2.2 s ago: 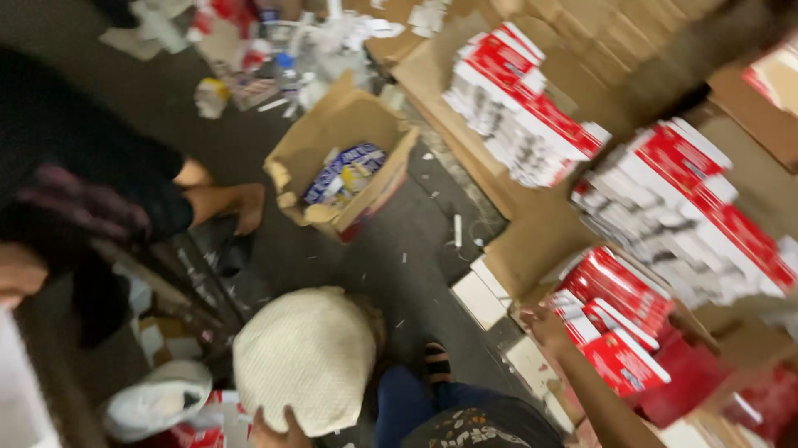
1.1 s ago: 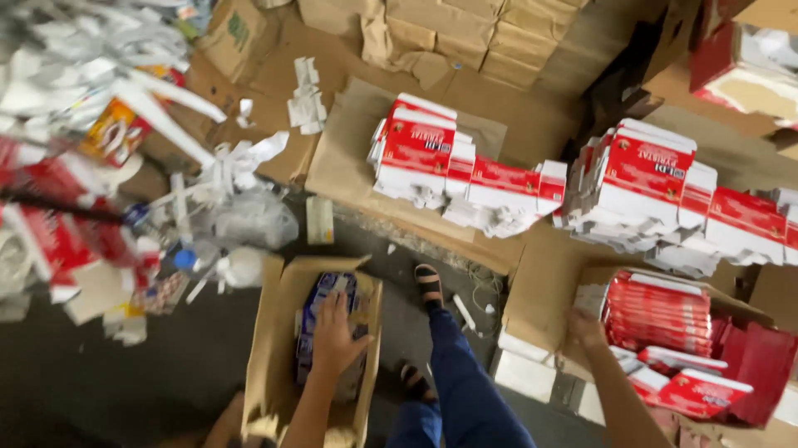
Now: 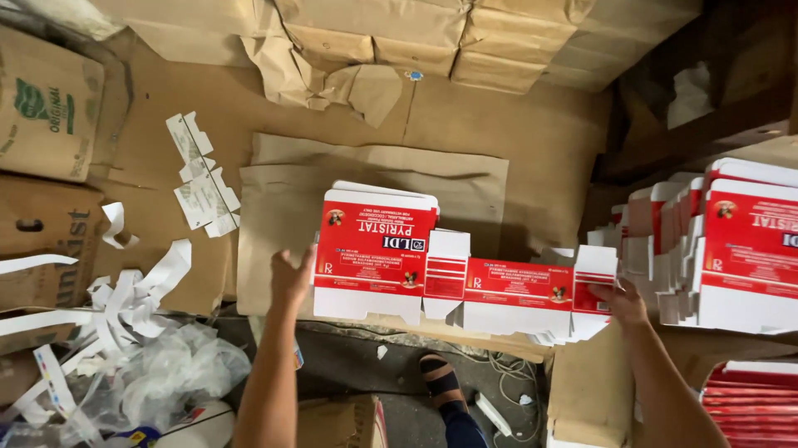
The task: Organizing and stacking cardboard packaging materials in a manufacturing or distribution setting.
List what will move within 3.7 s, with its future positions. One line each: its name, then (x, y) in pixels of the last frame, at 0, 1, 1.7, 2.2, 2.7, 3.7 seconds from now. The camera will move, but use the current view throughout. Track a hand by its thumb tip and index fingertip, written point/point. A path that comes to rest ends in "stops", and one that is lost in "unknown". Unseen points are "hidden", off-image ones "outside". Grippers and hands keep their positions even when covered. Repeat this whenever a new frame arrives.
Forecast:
stack of flat red-and-white carton blanks with gray backs: (461, 271) (471, 357) outside outside outside outside
left hand: (321, 255)/(289, 253) (342, 366)/(339, 356) (360, 398)/(334, 391) unknown
right hand: (592, 290)/(598, 278) (607, 303)/(601, 305) (643, 386)/(634, 374) unknown

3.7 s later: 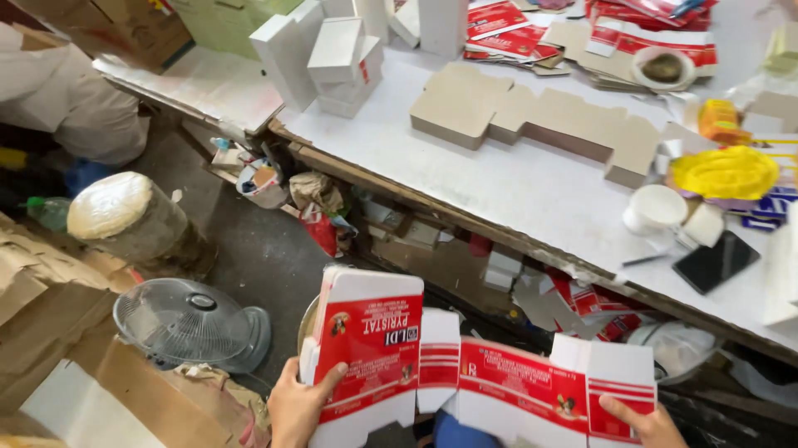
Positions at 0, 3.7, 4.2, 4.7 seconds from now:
stack of flat red-and-white carton blanks with gray backs: (474, 371) (450, 168) (450, 170) (453, 179)
left hand: (341, 368)/(314, 367) (365, 107)/(354, 130) stops

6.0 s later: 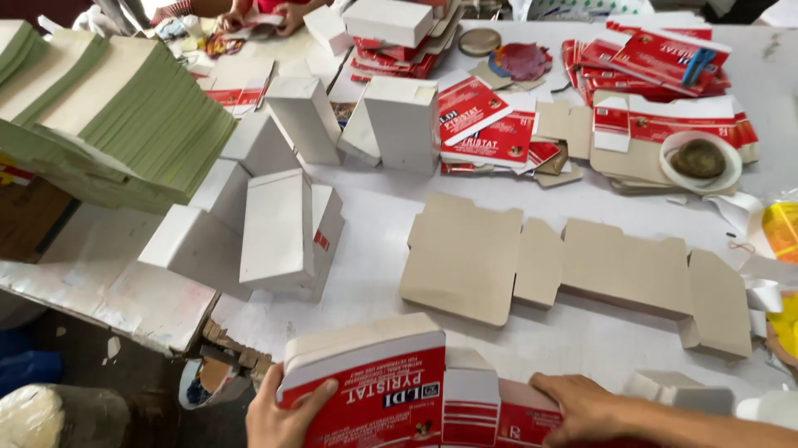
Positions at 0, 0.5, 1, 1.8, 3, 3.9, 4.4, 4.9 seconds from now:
stack of flat red-and-white carton blanks with gray backs: (480, 401) (502, 346) (508, 334) (485, 344) (477, 408) (479, 431) (479, 434) (470, 433)
left hand: (328, 378)/(299, 361) (336, 377)/(305, 328) (316, 365)/(293, 310) (369, 359)/(351, 287) outside (305, 417)/(303, 426) (298, 403)/(306, 413) (285, 415)/(279, 402)
right hand: (548, 446)/(533, 393) (548, 384)/(549, 324) (477, 362)/(493, 297) (522, 374)/(527, 308) (534, 437)/(533, 431) (646, 431)/(681, 420) (679, 428)/(680, 425) (722, 437)/(716, 417)

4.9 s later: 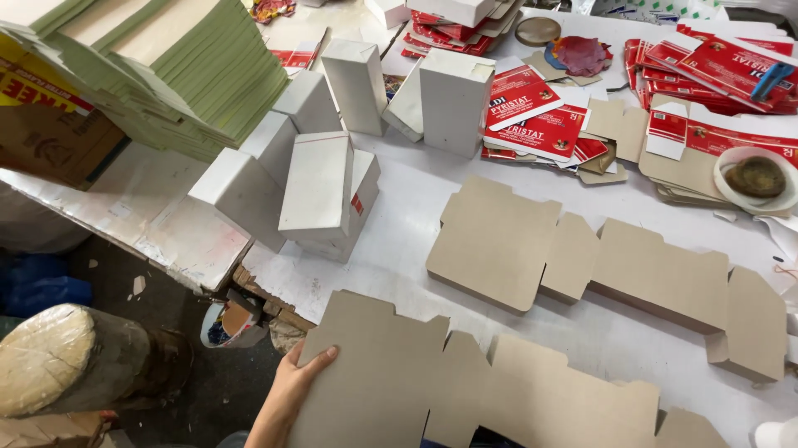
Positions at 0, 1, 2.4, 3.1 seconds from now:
stack of flat red-and-white carton blanks with gray backs: (496, 396) (506, 367) (507, 339) (513, 346)
left hand: (332, 350)/(322, 343) (344, 337)/(322, 272) (351, 324)/(335, 276) (362, 314)/(343, 251)
right hand: (746, 435)/(741, 417) (711, 419)/(704, 383) (663, 427)/(724, 375) (652, 427)/(679, 366)

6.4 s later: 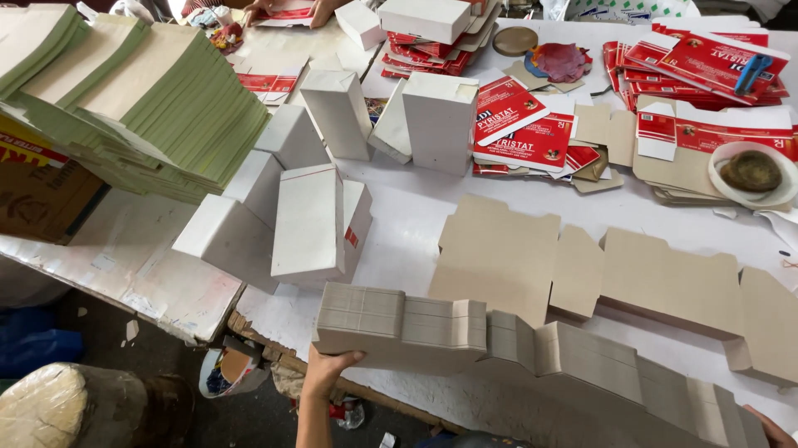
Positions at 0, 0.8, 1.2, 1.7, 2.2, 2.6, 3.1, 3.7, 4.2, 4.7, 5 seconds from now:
stack of flat red-and-white carton blanks with gray backs: (524, 355) (506, 338) (549, 328) (629, 260) (617, 254) stops
left hand: (359, 357)/(355, 338) (334, 356)/(325, 337) (364, 341)/(344, 318) (474, 215)/(456, 235) (453, 213)/(446, 229) (449, 220)/(417, 218) (448, 296)/(438, 277) (451, 296)/(440, 278) (449, 299)/(439, 278) (447, 259)/(430, 257) (453, 250)/(433, 264)

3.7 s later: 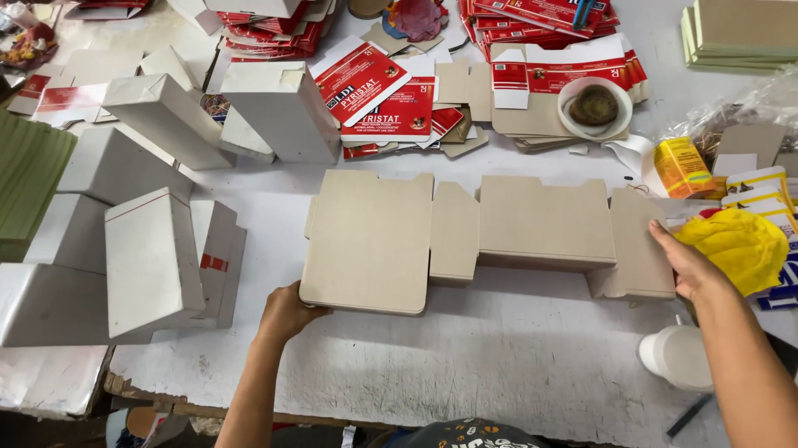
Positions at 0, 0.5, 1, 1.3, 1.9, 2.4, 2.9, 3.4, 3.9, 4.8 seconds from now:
left hand: (331, 311)/(318, 293) (330, 314)/(317, 293) (309, 278)/(304, 272) (317, 265)/(313, 277) (329, 273)/(309, 272) (329, 273)/(309, 267) (340, 312)/(319, 293) (337, 310)/(321, 300) (312, 285)/(314, 269) (305, 252)/(318, 268)
right hand: (655, 225)/(641, 236) (651, 219)/(642, 233) (665, 216)/(640, 228) (662, 219)/(656, 228) (652, 232)/(647, 237) (616, 290)/(677, 232) (633, 301)/(666, 275) (635, 297)/(660, 279) (654, 271)/(647, 254) (659, 231)/(646, 239)

